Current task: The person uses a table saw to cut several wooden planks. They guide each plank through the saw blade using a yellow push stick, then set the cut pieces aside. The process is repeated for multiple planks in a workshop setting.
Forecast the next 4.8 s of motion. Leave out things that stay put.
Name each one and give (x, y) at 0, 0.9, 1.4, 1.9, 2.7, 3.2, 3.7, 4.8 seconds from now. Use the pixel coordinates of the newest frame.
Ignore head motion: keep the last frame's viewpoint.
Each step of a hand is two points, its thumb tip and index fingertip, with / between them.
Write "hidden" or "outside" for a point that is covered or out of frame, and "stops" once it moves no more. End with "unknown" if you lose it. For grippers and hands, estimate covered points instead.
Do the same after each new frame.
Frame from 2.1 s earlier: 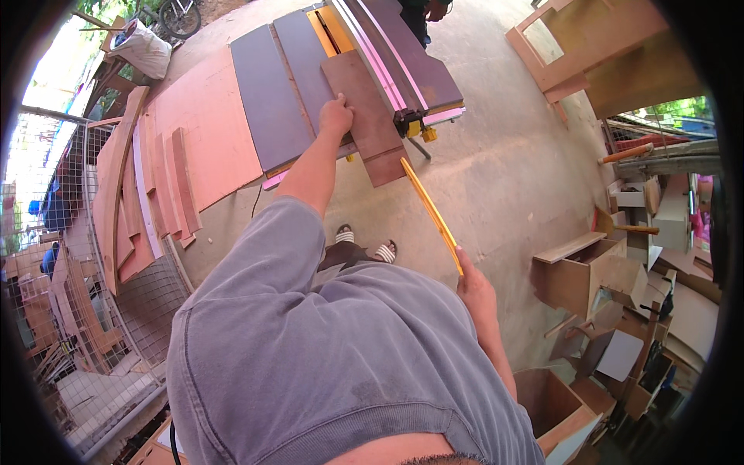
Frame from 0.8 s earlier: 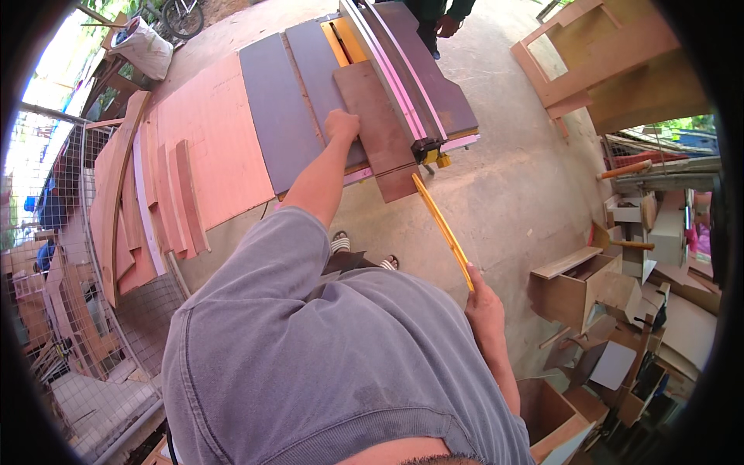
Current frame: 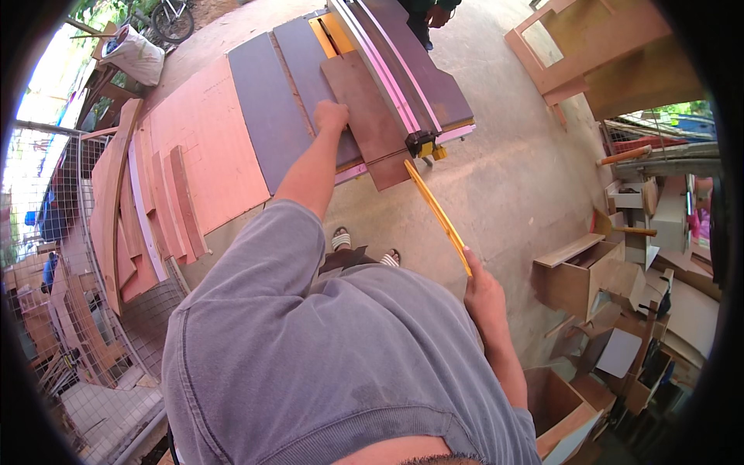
yellow push stick: (441, 216) (440, 203) (437, 194) (433, 187) (430, 181) (428, 175) (424, 168) (421, 160)
short wide brown plank: (366, 117) (362, 108) (359, 99) (356, 95) (353, 90) (351, 87) (349, 82) (347, 78)
left hand: (342, 108)/(341, 116) (344, 99)/(342, 108) (343, 93)/(341, 98) (337, 89)/(337, 94) (337, 82)/(334, 89) (334, 80)/(333, 87) (329, 78)/(332, 83) (326, 72)/(328, 77)
right hand: (472, 280)/(468, 249) (474, 269)/(470, 237) (470, 262)/(466, 228) (468, 253)/(463, 219) (465, 245)/(459, 211) (463, 237)/(457, 203) (461, 230)/(455, 197) (460, 223)/(452, 189)

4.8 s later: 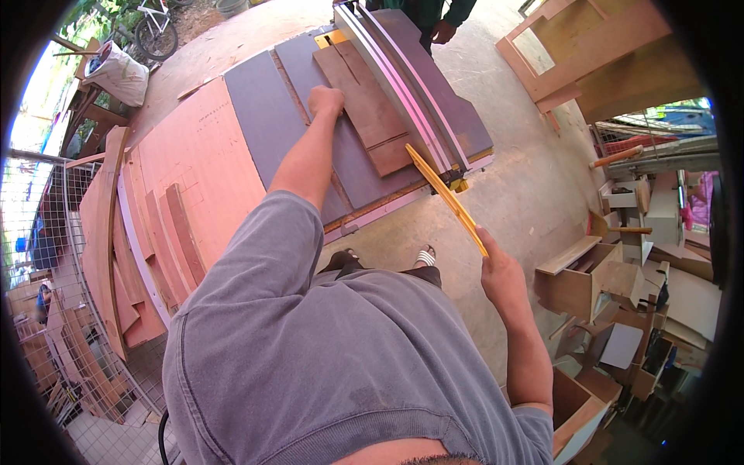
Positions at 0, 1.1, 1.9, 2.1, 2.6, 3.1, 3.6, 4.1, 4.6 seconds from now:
yellow push stick: (450, 199) (446, 189) (443, 183) (443, 182) (440, 176) (437, 171) (434, 165) (432, 162) (431, 160)
short wide brown plank: (364, 106) (360, 98) (357, 94) (356, 93) (354, 89) (352, 88) (349, 81) stops
left hand: (333, 96)/(336, 101) (334, 88)/(332, 97) (327, 87)/(329, 92) (326, 86)/(329, 91) (324, 83)/(327, 89) (322, 81)/(325, 86) (322, 77)/(324, 83) (341, 96)/(334, 103) (341, 102)/(340, 109)
right hand: (490, 261)/(481, 228) (485, 250)/(478, 217) (483, 243)/(474, 210) (482, 242)/(473, 209) (480, 237)/(471, 204) unknown

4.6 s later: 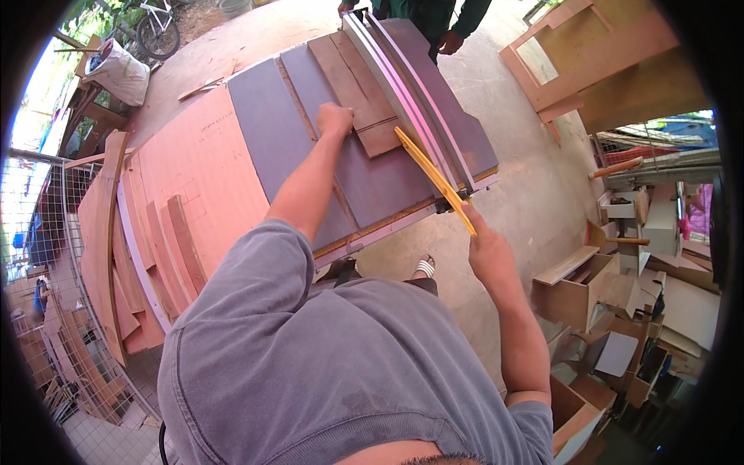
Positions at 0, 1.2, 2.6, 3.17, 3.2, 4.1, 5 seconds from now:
yellow push stick: (438, 180) (436, 169) (431, 156) (428, 154) (428, 153) (422, 141) (419, 133)
short wide brown plank: (356, 91) (352, 84) (343, 76) (343, 76) (343, 76) (338, 66) (336, 61)
left hand: (347, 113)/(346, 121) (345, 100)/(342, 113) (347, 92)/(342, 104) (342, 92)/(339, 102) (342, 92)/(339, 102) (337, 83)/(336, 92) (334, 79)/(333, 86)
right hand: (477, 238)/(469, 204) (475, 224)/(466, 191) (473, 211)/(463, 177) (469, 208)/(459, 173) (469, 208)/(459, 173) (464, 191)/(454, 158) (460, 180)/(450, 149)

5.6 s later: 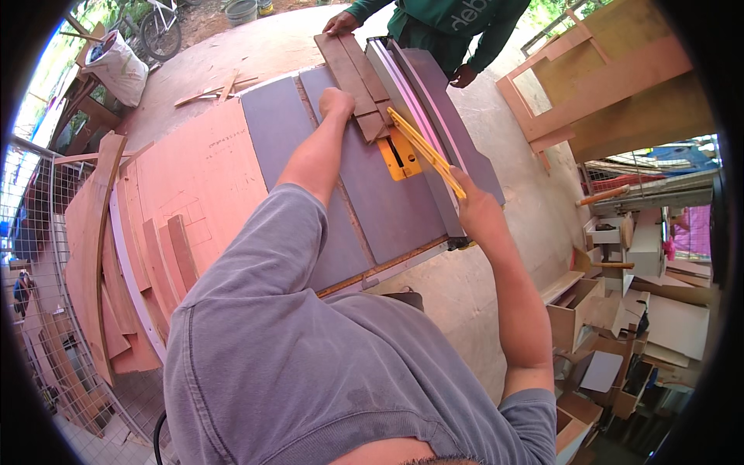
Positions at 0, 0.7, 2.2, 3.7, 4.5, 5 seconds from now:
yellow push stick: (431, 153) (416, 122) (302, 243) (281, 298) (317, 321) (343, 324)
short wide brown plank: (357, 84) (342, 65) (198, 76) hidden hidden hidden
long brown wooden plank: (113, 274) (113, 274) (113, 274) (108, 260) (121, 268) (110, 300)
left hand: (344, 101)/(342, 104) (332, 78)/(319, 84) (211, 334)/(214, 340) (120, 292)/(117, 274) (129, 300)/(142, 298) (116, 337)/(134, 345)
right hand: (467, 199)/(457, 169) (452, 162)/(443, 136) (351, 274)/(335, 256) (320, 344)/(318, 329) (345, 367)/(347, 355) (362, 372)/(363, 363)

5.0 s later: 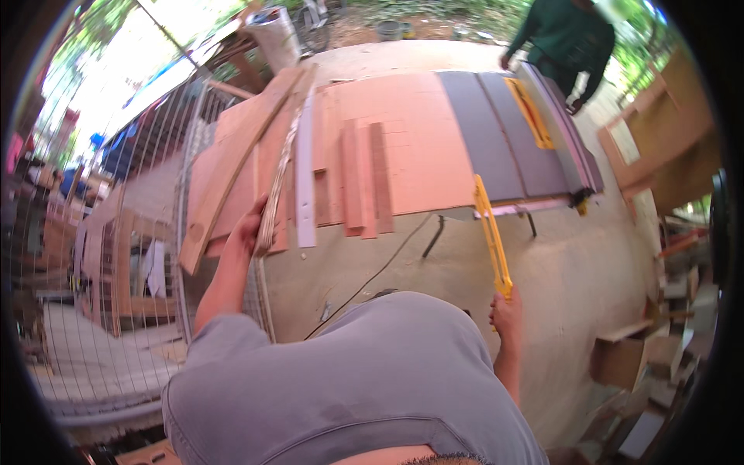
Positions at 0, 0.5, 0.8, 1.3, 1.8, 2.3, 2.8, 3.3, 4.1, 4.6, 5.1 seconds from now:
yellow push stick: (494, 241) (538, 252) (560, 267) (551, 199) (524, 172) (488, 224) (567, 276) (584, 306) (597, 358) (604, 339) (601, 327)
long brown wooden plank: (286, 157) (433, 139) (459, 142) (462, 163) (431, 176) (452, 172) (522, 229) (549, 268) (555, 252) (558, 235) (553, 223)
left hand: (265, 194)/(280, 209) (409, 190)/(395, 183) (437, 201)/(418, 182) (451, 227)/(417, 193) (406, 230)/(393, 240) (415, 236)/(410, 247) (498, 285)/(488, 297) (545, 327)/(536, 329) (544, 220)/(530, 198) (547, 202)/(536, 198) (542, 187)/(533, 186)
right hand: (498, 293)/(499, 287) (540, 306)/(541, 298) (555, 323)/(558, 311) (554, 255)/(558, 236) (541, 226)/(540, 209) (521, 276)/(517, 257) (552, 340)/(555, 333) (560, 359)/(565, 350) (569, 368)/(571, 364) (575, 350)/(576, 348) (571, 340)/(571, 338)

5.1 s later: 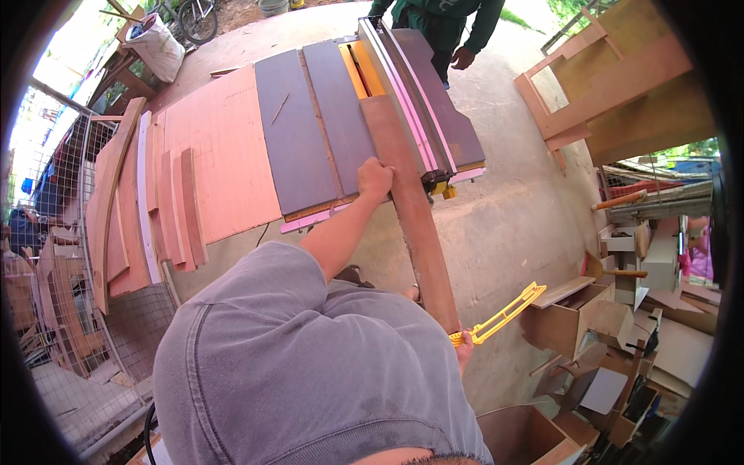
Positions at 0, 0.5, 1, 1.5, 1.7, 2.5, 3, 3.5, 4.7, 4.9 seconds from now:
yellow push stick: (502, 316) (502, 311) (499, 306) (497, 301) (496, 297) (495, 292) (494, 291) (494, 283) (491, 265) (490, 264)
long brown wooden plank: (412, 209) (411, 204) (408, 200) (407, 196) (407, 193) (406, 189) (407, 186) (406, 180) (403, 170) (402, 169)
left hand: (392, 168)/(381, 168) (391, 163)/(379, 163) (388, 158)/(377, 158) (386, 152)/(374, 151) (385, 150)/(374, 149) (386, 153)/(375, 150) (391, 172)/(382, 170) (386, 162)/(379, 160) (380, 146)/(373, 144) (380, 143)/(372, 142)
right hand: (462, 333)/(463, 328) (461, 328)/(462, 323) (459, 324)/(460, 319) (459, 319)/(460, 314) (459, 315)/(460, 310) (459, 306)/(461, 302) (457, 305)/(460, 301) (457, 297)/(459, 292) (454, 282)/(457, 277) (453, 280)/(457, 275)

